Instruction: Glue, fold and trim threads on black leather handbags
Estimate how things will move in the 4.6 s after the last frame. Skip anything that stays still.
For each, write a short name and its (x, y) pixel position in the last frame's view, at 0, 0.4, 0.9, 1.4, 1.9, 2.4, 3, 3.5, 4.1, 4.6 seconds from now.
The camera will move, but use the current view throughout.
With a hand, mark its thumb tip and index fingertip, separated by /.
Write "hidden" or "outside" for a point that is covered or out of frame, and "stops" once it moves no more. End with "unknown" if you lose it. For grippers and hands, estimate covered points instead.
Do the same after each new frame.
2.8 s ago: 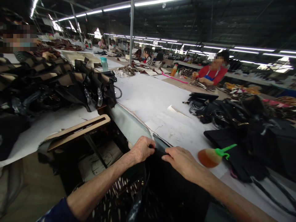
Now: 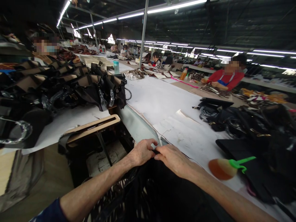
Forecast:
black leather handbag: (167, 190) (165, 183) (156, 172) (157, 180) (164, 190) (165, 192) (166, 192) (158, 194) (162, 190) (164, 192)
left hand: (155, 157)/(159, 148) (151, 163)/(149, 141) (137, 146)/(142, 143) (149, 155)/(157, 144) (160, 159)/(162, 158) (161, 157)/(160, 158) (160, 156)/(163, 148) (159, 160)/(162, 150) (148, 164)/(152, 150) (154, 159)/(155, 158)
right hand: (157, 156)/(158, 159) (156, 149)/(158, 152) (158, 144)/(164, 146) (167, 156)/(173, 161) (173, 161)/(177, 167) (174, 162)/(181, 169) (173, 165)/(183, 168) (166, 161)/(171, 168) (171, 162)/(181, 166) (172, 165)/(183, 167)

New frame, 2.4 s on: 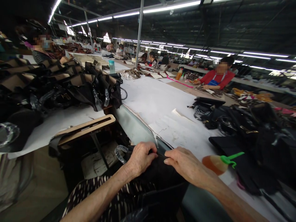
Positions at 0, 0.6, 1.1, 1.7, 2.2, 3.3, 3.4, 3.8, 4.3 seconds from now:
black leather handbag: (160, 190) (160, 190) (152, 192) (156, 188) (158, 190) (158, 194) stops
left hand: (156, 155)/(155, 156) (155, 155)/(158, 147) (154, 158)/(156, 148) (142, 163)/(146, 149) (149, 158)/(150, 157) (150, 173)/(152, 158) (146, 174)/(147, 155) (146, 166)/(147, 162) (146, 166)/(148, 165)
right hand: (168, 160)/(175, 167) (167, 163)/(177, 165) (161, 159)/(166, 166) (166, 160)/(175, 164) (167, 163)/(176, 165) (157, 163)/(166, 169) (159, 164)/(168, 169) (159, 164)/(168, 168) (157, 167)/(166, 171)

